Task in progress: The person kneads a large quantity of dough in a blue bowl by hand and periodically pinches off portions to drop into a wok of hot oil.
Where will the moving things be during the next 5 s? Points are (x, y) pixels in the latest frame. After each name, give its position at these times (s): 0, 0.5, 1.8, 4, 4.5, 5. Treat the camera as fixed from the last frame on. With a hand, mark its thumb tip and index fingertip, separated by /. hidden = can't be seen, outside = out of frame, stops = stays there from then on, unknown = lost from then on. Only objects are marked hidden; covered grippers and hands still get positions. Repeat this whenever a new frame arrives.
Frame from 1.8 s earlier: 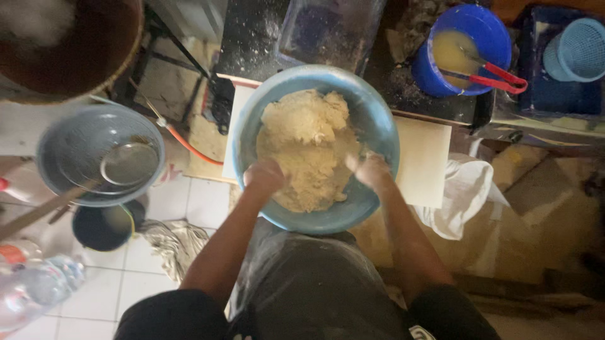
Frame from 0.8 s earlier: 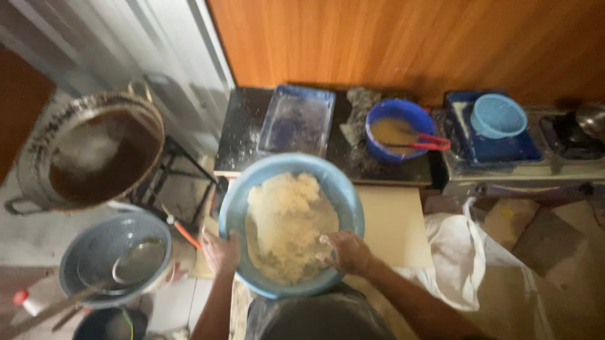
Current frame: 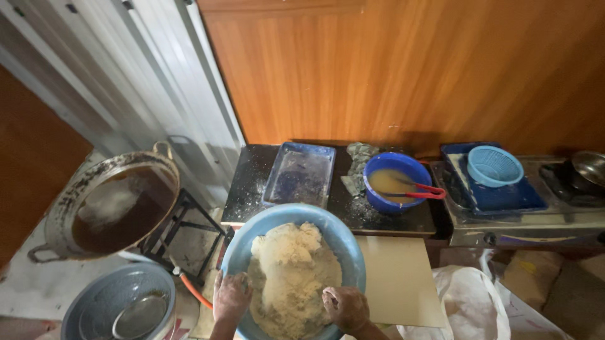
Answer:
left hand: (250, 283)/(243, 277) (246, 284)/(242, 277) (242, 295)/(238, 291) (241, 300)/(241, 289) (242, 310)/(239, 292) (244, 309)/(240, 306)
right hand: (324, 297)/(325, 295) (324, 298)/(325, 293) (324, 308)/(327, 304) (316, 296)/(320, 294) (327, 315)/(329, 309) (324, 324)/(326, 317)

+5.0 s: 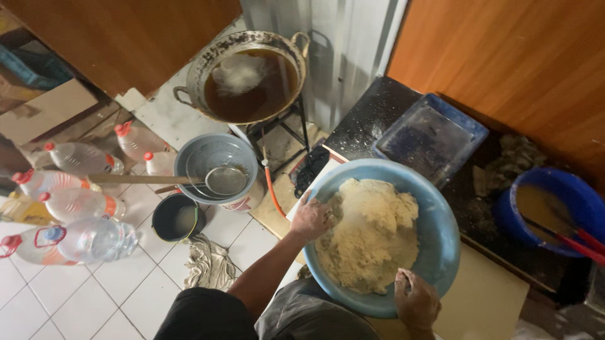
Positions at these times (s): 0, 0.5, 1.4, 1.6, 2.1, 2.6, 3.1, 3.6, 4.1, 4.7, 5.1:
left hand: (332, 218)/(329, 214) (332, 217)/(330, 212) (333, 217)/(330, 211) (333, 217)/(330, 211) (333, 217)/(330, 211) (332, 217)/(329, 211) (332, 216)/(330, 212) (332, 217)/(329, 213) (333, 225)/(328, 223) (357, 212)/(344, 206) (356, 208)/(348, 209)
right hand: (400, 274)/(403, 269) (400, 273)/(403, 270) (400, 272)/(404, 269) (400, 273)/(403, 269) (400, 272)/(404, 269) (400, 272)/(404, 269) (399, 273)/(403, 268) (398, 273)/(402, 270) (401, 283)/(405, 279) (417, 255)/(412, 266) (415, 234)/(390, 224)

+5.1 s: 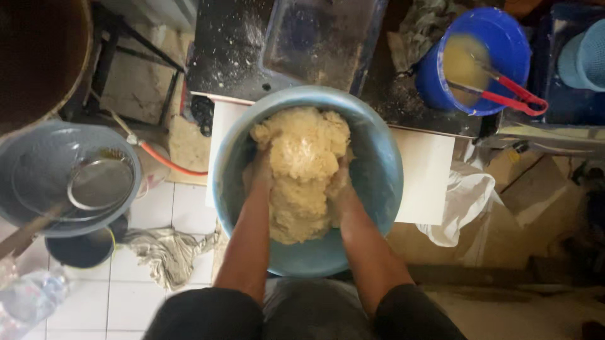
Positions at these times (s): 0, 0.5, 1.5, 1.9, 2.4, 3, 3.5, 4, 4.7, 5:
large mass of floury dough: (301, 173) (302, 176) (295, 185) (297, 187) (296, 191) (296, 183) (297, 192) (303, 193) (305, 189) (304, 188)
left hand: (274, 146)/(265, 146) (274, 177)/(268, 177) (262, 156)/(260, 159) (273, 165)/(268, 165) (275, 165)/(274, 166) (274, 150)/(273, 151) (261, 150)/(262, 152) (269, 170)/(252, 157) (271, 166)/(264, 165) (290, 184)/(279, 186)
right hand: (346, 151)/(317, 149) (347, 171)/(348, 167) (328, 141)/(311, 142) (325, 154)/(306, 160) (320, 156)/(300, 163) (318, 144)/(300, 150) (329, 142)/(317, 147) (345, 155)/(328, 159) (344, 157)/(328, 163) (323, 172)/(309, 170)

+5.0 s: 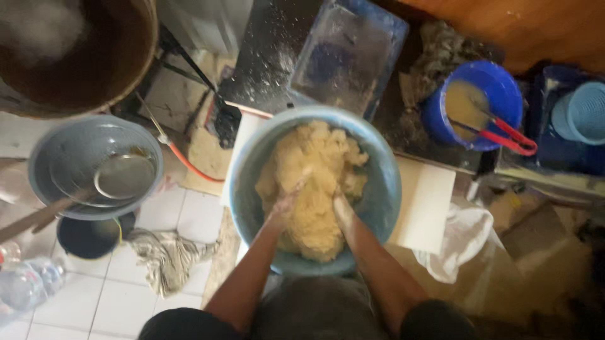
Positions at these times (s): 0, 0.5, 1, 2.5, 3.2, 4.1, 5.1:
large mass of floury dough: (311, 189) (311, 183) (310, 179) (299, 185) (306, 193) (314, 185) (308, 192)
left hand: (298, 184)/(286, 186) (304, 188)/(276, 190) (287, 189)/(283, 182) (271, 147)/(266, 144) (290, 167)/(280, 162) (321, 202)/(312, 170) (298, 184)/(293, 180)
right hand: (330, 176)/(317, 173) (336, 181)/(321, 182) (345, 184)/(334, 187) (305, 140)/(305, 146) (312, 155)/(310, 157) (344, 199)/(353, 184) (342, 191)/(345, 177)

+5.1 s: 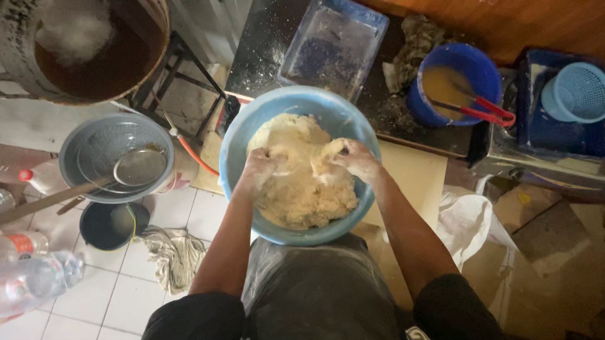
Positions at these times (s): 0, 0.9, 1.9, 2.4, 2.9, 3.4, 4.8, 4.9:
ragged flour-coated piece: (331, 153) (334, 150) (336, 147) (314, 135) (334, 123) (348, 118) (489, 51) (491, 47)
left hand: (285, 155)/(282, 153) (263, 149)/(265, 136) (291, 155)/(288, 141) (282, 119)/(274, 104) (303, 130)/(293, 120) (322, 135)/(314, 124) (333, 127)/(323, 114) (364, 110)/(354, 94)
right hand: (327, 159)/(330, 148) (336, 153)/(336, 142) (340, 146)/(342, 134) (311, 145)/(315, 124) (327, 121)/(335, 117) (332, 122)/(346, 118) (493, 49)/(510, 40) (498, 44)/(517, 35)

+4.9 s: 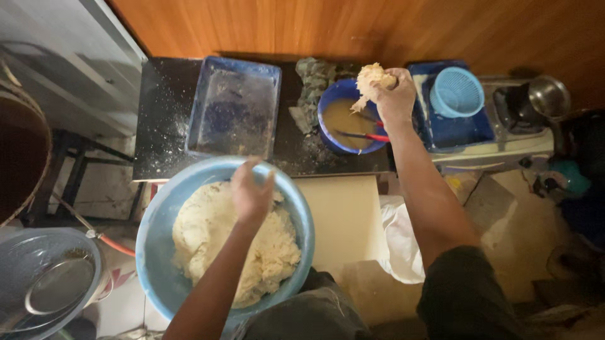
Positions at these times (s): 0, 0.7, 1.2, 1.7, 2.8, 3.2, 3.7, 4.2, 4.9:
ragged flour-coated piece: (373, 81) (299, 132) (228, 201) (169, 214) outside stops
small flour-coated piece: hidden hidden hidden hidden hidden hidden hidden (259, 210) (245, 192)
left hand: (272, 172)/(258, 159) (270, 172)/(265, 162) (203, 199)/(201, 176) (121, 229)/(123, 216) outside/(102, 339) (121, 268)/(116, 260) (228, 211)/(216, 191) (237, 199)/(227, 185) (212, 204)/(211, 209)
right hand: (373, 83)/(385, 73) (301, 142)/(305, 127) (217, 199)/(216, 195) (140, 217)/(135, 210) outside (169, 178)/(165, 175) (278, 207)/(277, 198) (267, 203)/(269, 197) (247, 215)/(246, 198)

